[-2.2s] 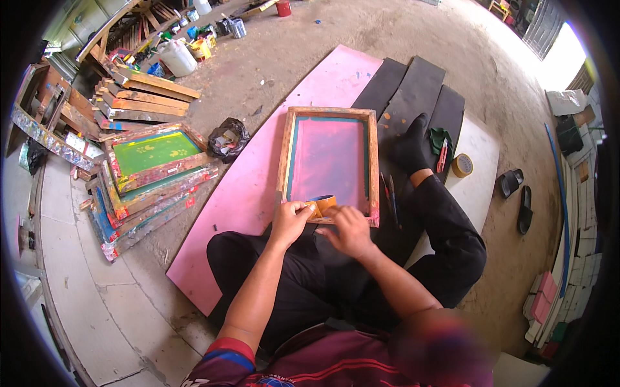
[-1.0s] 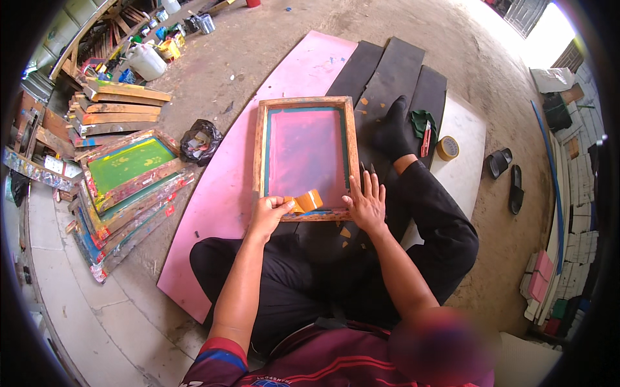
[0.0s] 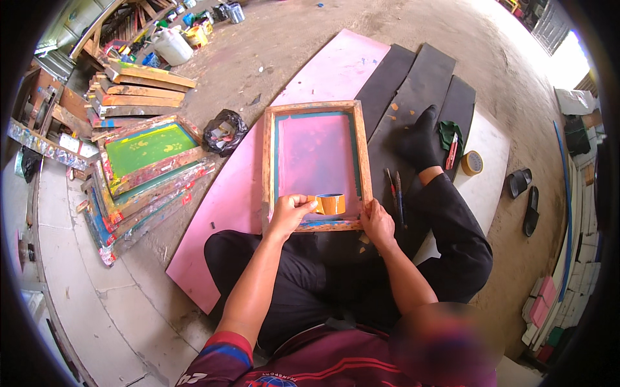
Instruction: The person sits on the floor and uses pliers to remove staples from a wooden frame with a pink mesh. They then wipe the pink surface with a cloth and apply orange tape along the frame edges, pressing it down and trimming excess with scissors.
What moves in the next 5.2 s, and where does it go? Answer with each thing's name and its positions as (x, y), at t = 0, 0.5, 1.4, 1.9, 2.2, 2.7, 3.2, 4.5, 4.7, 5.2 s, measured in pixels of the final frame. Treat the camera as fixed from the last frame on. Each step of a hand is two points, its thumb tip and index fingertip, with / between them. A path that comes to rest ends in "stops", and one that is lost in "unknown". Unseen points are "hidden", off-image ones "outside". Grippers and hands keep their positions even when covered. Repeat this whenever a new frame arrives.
orange tape roll: (331, 204) (350, 204) (388, 189) (389, 197) (390, 193) (385, 195) (384, 193) (387, 195) (391, 194) (385, 194)
left hand: (314, 203)/(315, 203) (318, 196)/(318, 197) (276, 188)/(276, 191) (283, 198)/(282, 201) (282, 199)/(281, 200) (281, 199)/(277, 201) (281, 200)/(275, 201) (277, 197)/(274, 203) (277, 197)/(273, 202) (270, 198)/(265, 202)
right hand: (361, 209)/(372, 200) (341, 216)/(348, 195) (382, 199)/(382, 183) (379, 213)/(385, 188) (379, 208)/(384, 189) (375, 204)/(377, 195) (373, 201)/(373, 195) (362, 205)/(369, 187) (358, 207)/(369, 186) (430, 149)/(438, 148)

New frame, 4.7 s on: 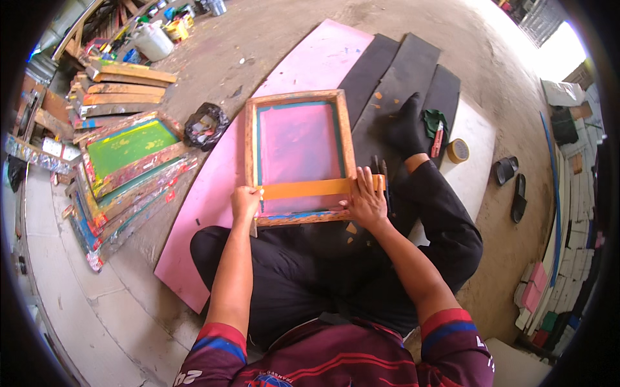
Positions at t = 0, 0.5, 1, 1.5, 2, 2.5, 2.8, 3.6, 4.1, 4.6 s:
green cloth: (432, 122) (432, 122) (432, 122) (428, 119) (423, 98) (296, 119) (294, 132) stops
red utility knife: (437, 141) (437, 141) (432, 134) (437, 123) (441, 97) (313, 97) (336, 130) (352, 190) stops
left hand: (260, 191)/(256, 196) (253, 192)/(248, 196) (246, 196)/(243, 200) (244, 199)/(242, 204) (247, 199)/(244, 204) (260, 193)/(257, 196) stops
right hand: (342, 198)/(353, 176) (414, 137)/(422, 136) (426, 145)/(433, 142) (429, 129)/(442, 132) (424, 100)/(424, 103) (306, 111)/(309, 104) (332, 147)/(340, 139) (352, 213)/(357, 185) stops

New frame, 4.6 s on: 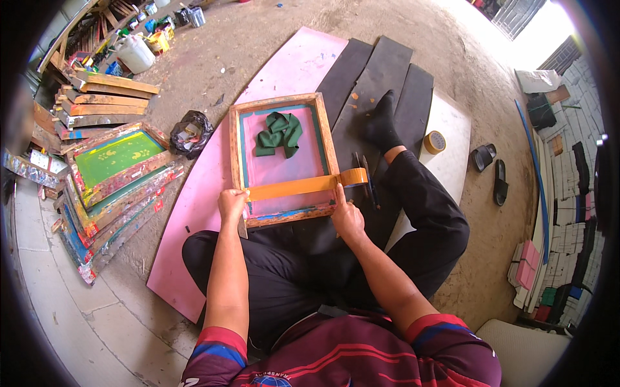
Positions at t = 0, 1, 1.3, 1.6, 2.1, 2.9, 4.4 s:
orange tape roll: (356, 177) (356, 177) (353, 180) (355, 133) (345, 122) stops
orange tape strip: hidden (286, 188) (282, 186) (282, 181) (274, 175) (277, 192) (289, 194)
red utility knife: (337, 188) (353, 194) (353, 169) (364, 129) (352, 137) (371, 158) (371, 158)
left hand: (248, 192)/(245, 196) (245, 192)/(245, 197) (244, 184)/(243, 190) (251, 176)/(249, 181) (258, 171)/(254, 173) (259, 185)/(256, 182) (242, 203)/(241, 196)
right hand: (337, 208)/(342, 184) (348, 207)/(356, 187) (352, 179)/(359, 168) (355, 142)/(363, 145) (354, 145)/(358, 138) (298, 206)/(298, 199) (338, 187)/(341, 183)

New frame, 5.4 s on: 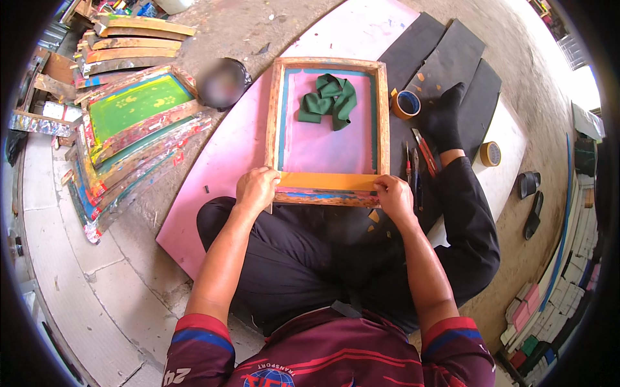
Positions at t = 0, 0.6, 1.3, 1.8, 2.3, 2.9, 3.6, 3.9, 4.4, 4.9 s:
left hand: (277, 180)/(277, 178) (273, 185)/(276, 185) (277, 188)/(276, 187) (278, 186)/(277, 186) (279, 186)/(278, 186) (280, 185)/(279, 187) (280, 184)/(280, 185) (282, 183)/(280, 180) (308, 211)/(309, 190) (301, 208)/(299, 193)
right hand: (379, 185)/(377, 181) (376, 189)/(375, 187) (376, 195)/(376, 196) (375, 192)/(375, 194) (375, 192)/(374, 193) (373, 194)/(374, 192) (370, 194)/(372, 188) (379, 182)/(381, 181) (342, 210)/(342, 191) (349, 208)/(352, 191)

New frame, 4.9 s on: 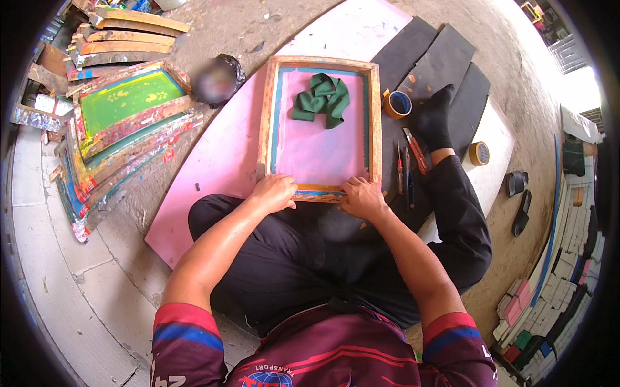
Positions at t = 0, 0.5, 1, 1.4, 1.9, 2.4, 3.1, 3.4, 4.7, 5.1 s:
green cloth: (322, 99) (322, 99) (322, 99) (322, 99) (322, 101) (305, 133) (299, 137) (298, 140) (330, 152) (330, 153)
left hand: (292, 207)/(291, 191) (290, 207)/(278, 193) (271, 170)/(259, 157) (267, 170)/(259, 169) (269, 172)/(260, 170) (269, 172)/(258, 170) (270, 172)/(259, 171) (268, 172)/(258, 170) stops
right hand: (341, 206)/(344, 189) (347, 200)/(350, 191) (307, 208)/(306, 187) (283, 217)/(278, 187) (345, 109)/(339, 96) (308, 168)/(302, 163) (309, 171)/(303, 170) (276, 198)/(278, 191) (328, 199)/(351, 194) (357, 201)/(358, 194)

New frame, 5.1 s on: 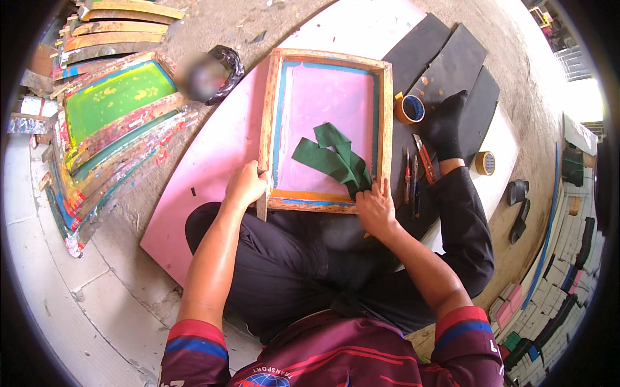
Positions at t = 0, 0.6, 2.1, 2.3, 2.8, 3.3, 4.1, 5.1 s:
green cloth: (335, 158) (321, 159) (306, 157) (311, 158) (320, 161) (329, 162) (325, 165) (298, 172)
right hand: (360, 208)/(362, 200) (319, 222)/(325, 198) (266, 218)/(278, 195) (284, 216)/(302, 194) (299, 222)/(320, 199) (311, 219)/(339, 202) (310, 210)/(330, 206) (277, 199)/(281, 199)

